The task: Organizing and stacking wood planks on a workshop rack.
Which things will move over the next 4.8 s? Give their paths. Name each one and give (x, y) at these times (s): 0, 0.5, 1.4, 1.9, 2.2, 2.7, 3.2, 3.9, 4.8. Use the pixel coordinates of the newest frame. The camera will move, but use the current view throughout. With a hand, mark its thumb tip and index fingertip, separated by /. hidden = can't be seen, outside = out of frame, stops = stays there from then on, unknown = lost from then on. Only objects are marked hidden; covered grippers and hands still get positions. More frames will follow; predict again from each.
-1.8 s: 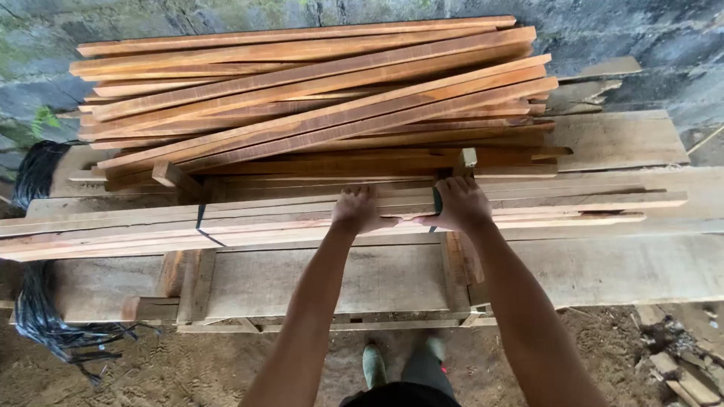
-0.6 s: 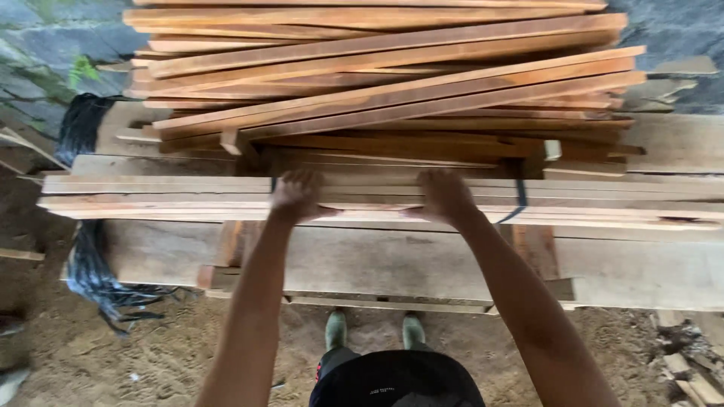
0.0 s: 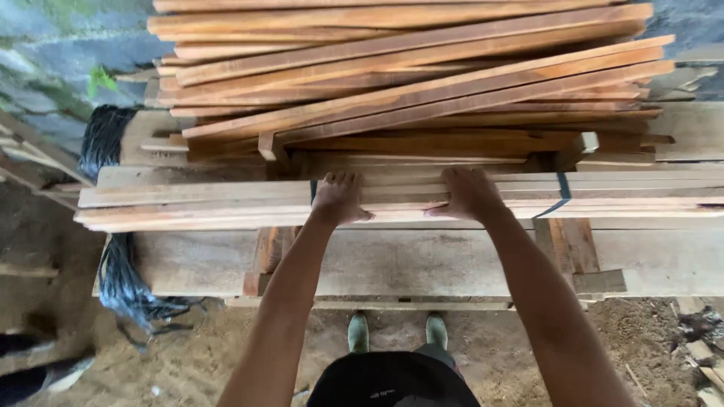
left hand: (367, 215)/(360, 180) (362, 217)/(357, 178) (505, 210)/(492, 176) (472, 180)/(468, 188) (485, 180)/(468, 190) (491, 182)/(487, 173) (422, 217)/(419, 196) (426, 213)/(423, 203) (400, 214)/(389, 176)
right hand: (431, 215)/(446, 181) (476, 217)/(472, 183) (557, 215)/(567, 190) (554, 215)/(565, 187) (555, 215)/(563, 187) (559, 211)/(565, 181) (547, 213)/(558, 184) (545, 213)/(558, 180) (545, 213)/(558, 171)

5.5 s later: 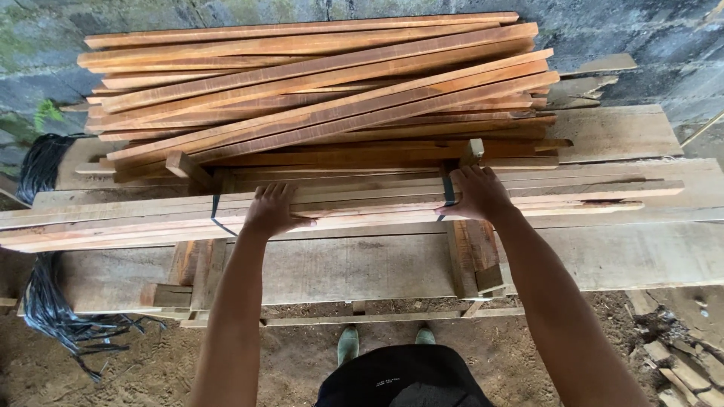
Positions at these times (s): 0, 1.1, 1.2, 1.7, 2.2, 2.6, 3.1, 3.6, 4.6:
left hand: (314, 224)/(296, 189) (325, 218)/(305, 188) (351, 214)/(334, 183) (386, 210)/(366, 182) (375, 178)/(356, 181) (368, 179)/(354, 178) (383, 175)/(362, 188) (412, 194)/(400, 173) (409, 181)/(397, 175)
right hand: (440, 212)/(453, 178) (393, 213)/(406, 181) (391, 213)/(403, 173) (467, 212)/(471, 171) (500, 204)/(512, 173) (498, 201)/(513, 170) (498, 199)/(514, 167) stops

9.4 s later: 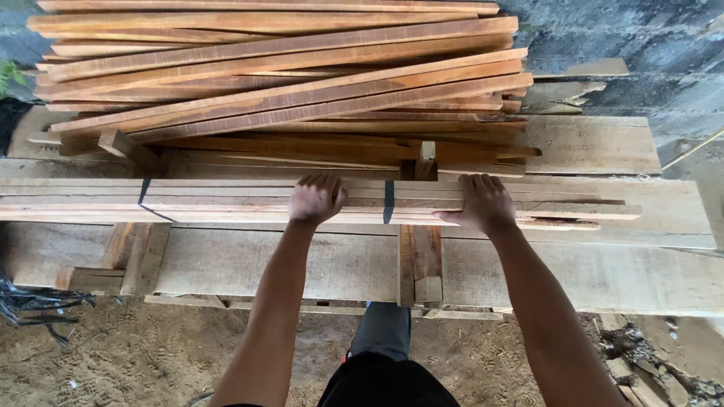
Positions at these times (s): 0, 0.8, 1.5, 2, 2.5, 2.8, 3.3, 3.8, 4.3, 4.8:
bundle of pale wood planks tied with black straps: (267, 201) (268, 201) (272, 202) (266, 205) (281, 203) (274, 202) (275, 201) (274, 200) (267, 184) (222, 181)
left hand: (342, 186)/(336, 183) (342, 185)/(336, 184) (346, 187)/(340, 185) (343, 192)/(338, 186) (204, 222)/(191, 180) (185, 222)/(171, 179) (188, 217)/(172, 179) (185, 215)/(171, 176) (133, 198)/(121, 163) (77, 207)/(48, 162)
right hand: (442, 213)/(464, 183) (444, 214)/(465, 184) (441, 219)/(458, 182) (343, 218)/(353, 188) (353, 220)/(365, 183) (354, 218)/(364, 183) (357, 219)/(370, 185) (334, 220)/(357, 184) (173, 199)/(198, 170) (145, 196)/(178, 167)

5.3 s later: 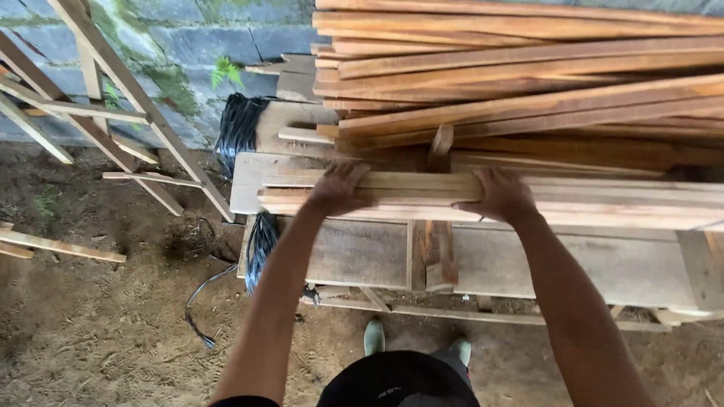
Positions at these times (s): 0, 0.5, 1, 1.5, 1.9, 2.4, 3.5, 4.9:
left hand: (375, 206)/(371, 166) (257, 149)/(278, 154) (248, 179)/(262, 171) (251, 195)/(261, 191) (253, 199)/(260, 196) (251, 191)/(265, 182) (402, 187)/(391, 173) (523, 234)/(533, 182)
right hand: (457, 209)/(477, 175) (398, 215)/(418, 176) (388, 217)/(406, 176) (382, 215)/(395, 181) (388, 218)/(387, 175) (386, 215)/(387, 174) (417, 214)/(412, 173) (629, 234)/(635, 184)

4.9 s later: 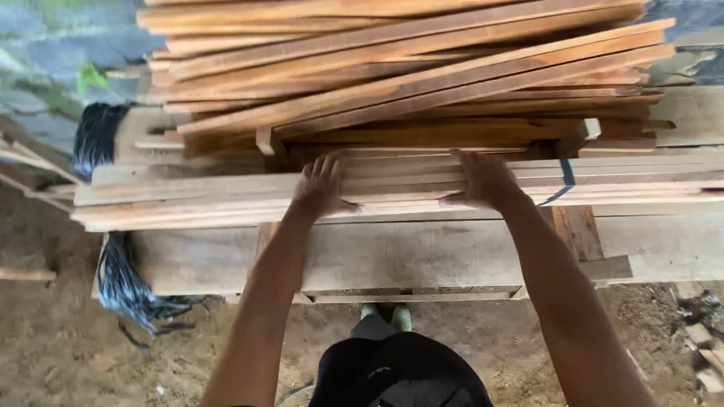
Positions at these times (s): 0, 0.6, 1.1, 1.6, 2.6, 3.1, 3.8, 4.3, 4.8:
bundle of pale wood planks tied with black straps: (436, 187) (434, 186) (434, 198) (438, 221) (423, 185) (422, 183) (419, 185) (417, 177) (419, 178)
left hand: (353, 213)/(349, 161) (355, 206)/(336, 175) (358, 222)/(334, 184) (354, 241)/(337, 206) (368, 190)/(360, 162) (367, 187)/(362, 153) (387, 181)/(390, 155) (344, 174)/(336, 148) (355, 223)/(363, 168)
right hand: (445, 205)/(450, 154) (445, 202)/(463, 171) (448, 214)/(465, 183) (445, 234)/(463, 204) (449, 185)/(457, 156) (448, 180)/(460, 144) (434, 175)/(431, 156) (474, 168)/(479, 143) (465, 216)/(467, 162)

